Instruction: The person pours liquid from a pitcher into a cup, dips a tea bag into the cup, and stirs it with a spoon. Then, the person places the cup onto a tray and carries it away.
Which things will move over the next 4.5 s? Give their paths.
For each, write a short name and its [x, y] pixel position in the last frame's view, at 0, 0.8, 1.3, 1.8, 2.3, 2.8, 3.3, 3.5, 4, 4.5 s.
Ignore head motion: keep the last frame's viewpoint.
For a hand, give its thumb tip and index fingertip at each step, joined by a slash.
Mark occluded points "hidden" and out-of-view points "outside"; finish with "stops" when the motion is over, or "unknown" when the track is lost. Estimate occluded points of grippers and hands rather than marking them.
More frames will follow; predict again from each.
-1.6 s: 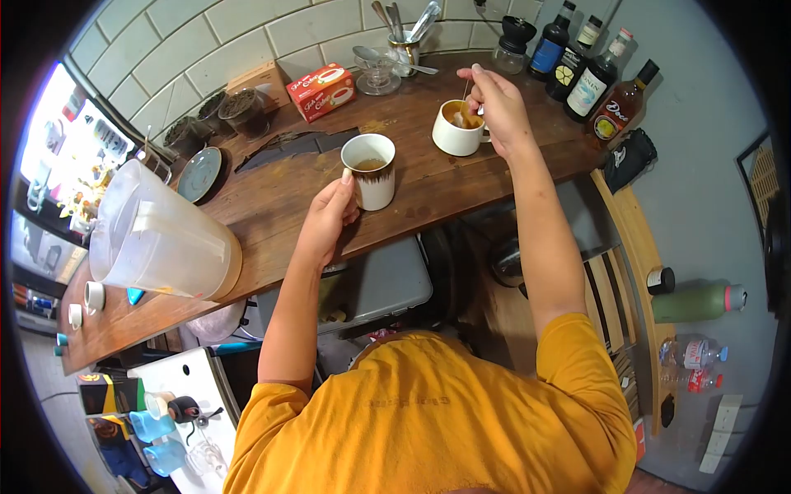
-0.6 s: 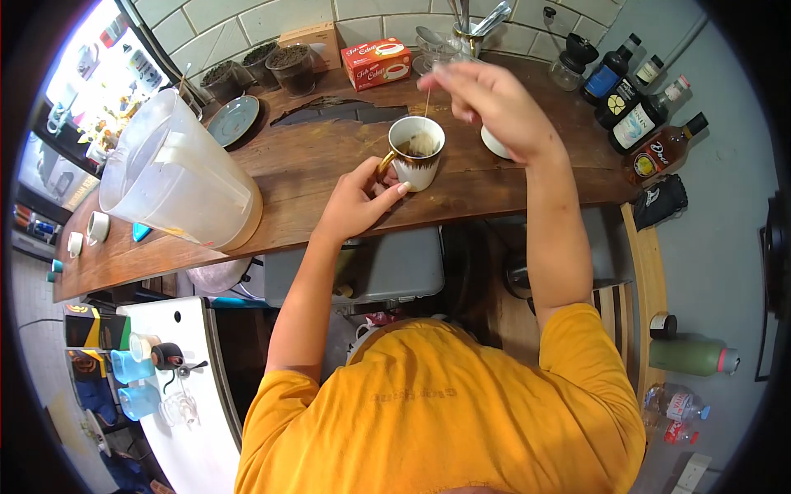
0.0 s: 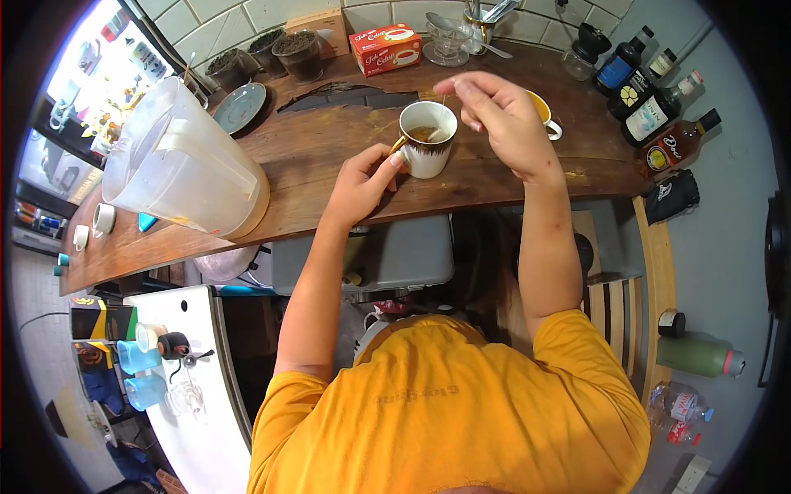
right hand: [459, 84]/[439, 90] [439, 89]/[421, 82] [454, 81]/[436, 73] [437, 82]/[421, 77] [442, 86]/[424, 79] [462, 84]/[444, 71] [445, 92]/[430, 81] [459, 75]/[442, 62] [435, 93]/[427, 77] [458, 73]/[435, 70]

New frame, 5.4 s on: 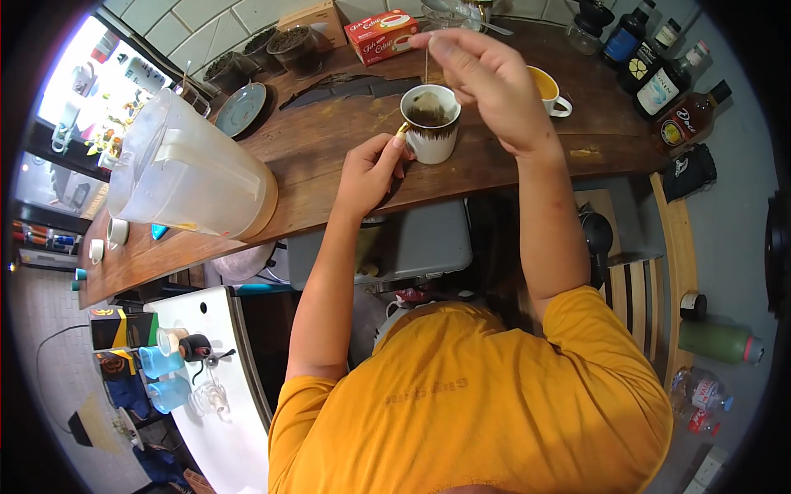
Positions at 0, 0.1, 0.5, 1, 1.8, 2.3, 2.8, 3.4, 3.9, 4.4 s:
right hand: [433, 51]/[414, 54] [437, 47]/[416, 49] [428, 61]/[412, 48] [426, 87]/[415, 73] [431, 77]/[427, 66] [419, 91]/[416, 72] [428, 63]/[420, 47] [413, 76]/[412, 57] [425, 62]/[422, 48] [427, 60]/[417, 53]

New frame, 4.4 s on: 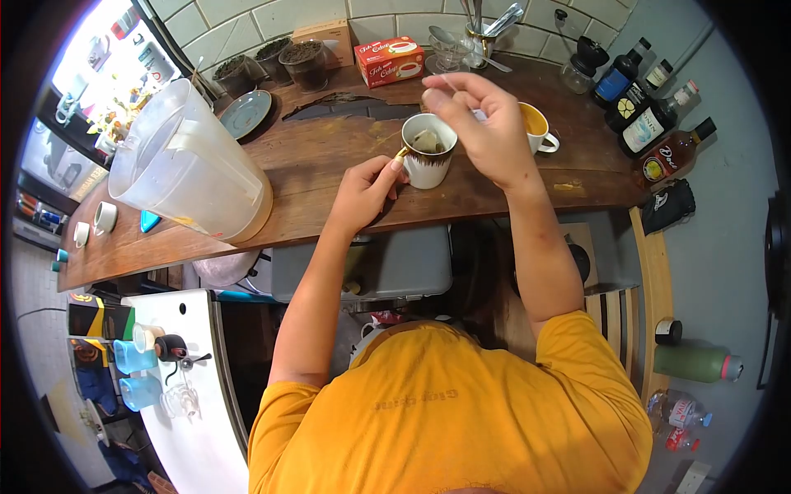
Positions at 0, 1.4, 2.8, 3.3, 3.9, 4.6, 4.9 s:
tea bag on a string: [426, 141] [504, 80] [526, 123] hidden hidden hidden hidden
white mug with gold handle and trim: [428, 151] [428, 150] [427, 149] [425, 148] [322, 306] outside outside
left hand: [398, 163]/[403, 180] [399, 163]/[404, 180] [395, 161]/[403, 174] [393, 161]/[400, 178] [301, 348]/[320, 350] outside outside
right hand: [437, 92]/[428, 84] outside/[535, 7] [454, 176]/[469, 142] [421, 178]/[444, 129] [343, 339]/[322, 273] [232, 453]/[218, 444] [204, 376]/[202, 366]

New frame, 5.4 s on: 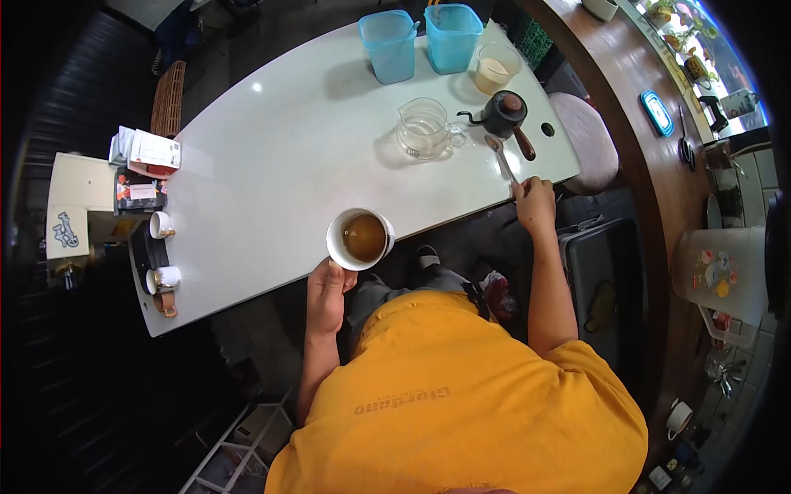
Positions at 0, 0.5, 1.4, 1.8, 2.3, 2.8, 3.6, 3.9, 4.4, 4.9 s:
white mug with gold handle and trim: [360, 238] [314, 217] [282, 216] [285, 210] [283, 208] [285, 209] [283, 206] [287, 204] [284, 202] [283, 197]
long metal spoon: [504, 162] [494, 175] [244, 219] [245, 216] hidden hidden hidden hidden [243, 215] [245, 200]
left hand: [332, 263]/[348, 277] [287, 238]/[302, 261] [263, 237]/[283, 248] [267, 231]/[287, 244] [266, 228]/[285, 243] stops
right hand: [518, 183]/[528, 186] [547, 192]/[539, 182] [268, 214]/[263, 208] [268, 217]/[264, 210] [269, 214]/[264, 209] [270, 211]/[266, 207] [265, 212]/[262, 206] [265, 207]/[260, 200] stops

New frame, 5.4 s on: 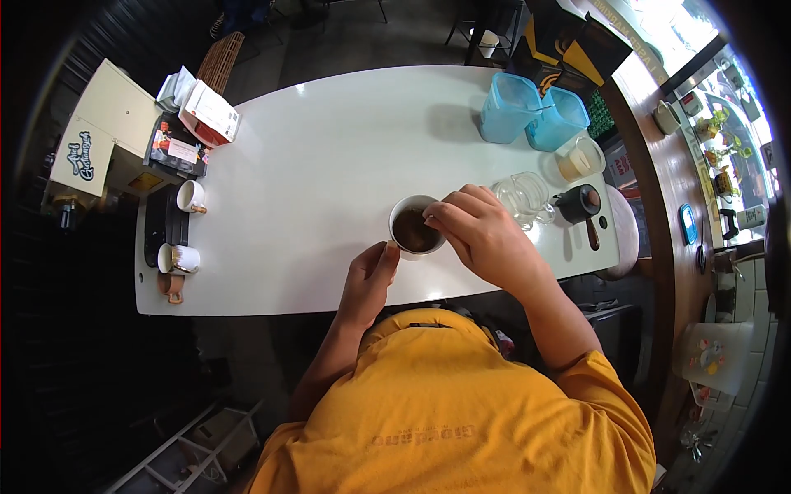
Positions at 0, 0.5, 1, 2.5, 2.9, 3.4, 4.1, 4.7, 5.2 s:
white mug with gold handle and trim: [418, 226] [419, 220] [445, 223] [501, 228] [491, 222] [471, 227] [371, 232] [346, 196] [341, 178]
long metal spoon: [423, 215] [455, 231] [487, 240] [566, 245] stops
left hand: [392, 243]/[399, 264] [395, 238]/[401, 262] [424, 235]/[426, 260] [491, 237]/[479, 262] [480, 232]/[474, 259] [458, 241]/[458, 264] [349, 246]/[355, 262] [322, 206]/[325, 221] [315, 185]/[322, 203]
right hand: [439, 232]/[435, 222] [491, 265]/[497, 250] [532, 284]/[535, 270] [580, 268]/[575, 265] [571, 267]/[573, 266] [571, 266]/[574, 262] [387, 257]/[385, 212] [354, 219]/[357, 181] [347, 201]/[350, 167]

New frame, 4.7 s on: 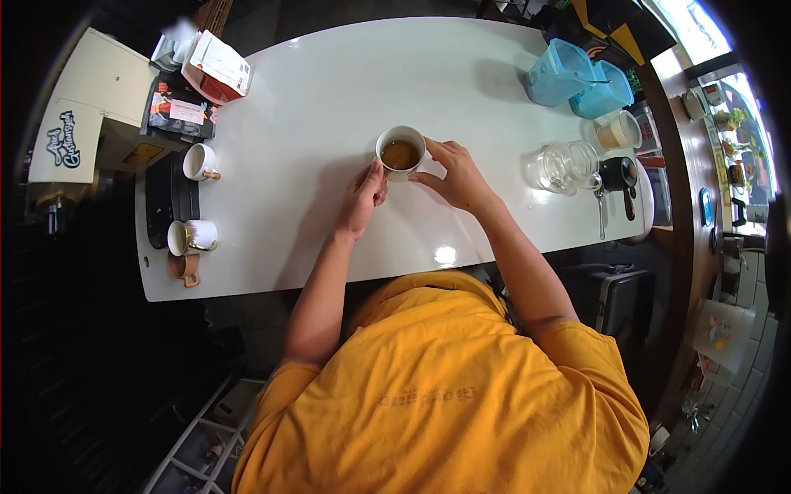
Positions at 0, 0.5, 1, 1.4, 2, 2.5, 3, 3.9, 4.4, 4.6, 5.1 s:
white mug with gold handle and trim: [400, 152] [391, 132] [382, 124] stops
round dark brown tray: hidden hidden hidden [377, 479] [377, 479] [377, 479] [378, 487] [351, 363] [346, 293] [333, 285] [322, 265]
left hand: [380, 164]/[382, 181] [368, 140]/[374, 160] [335, 168]/[344, 171] [325, 318]/[344, 327] [400, 482]/[401, 477] outside outside [339, 431]/[330, 421] [314, 367]/[304, 359] [297, 352]/[289, 344] [278, 324]/[273, 316]
right hand: [415, 178]/[418, 137] [404, 158]/[407, 120] [411, 160]/[421, 147] [389, 226]/[386, 224] [353, 418]/[352, 411] [368, 478]/[352, 471] [357, 473]/[360, 466] [399, 299]/[390, 283] [411, 225]/[395, 205] [403, 219]/[390, 200] [397, 208]/[392, 189]

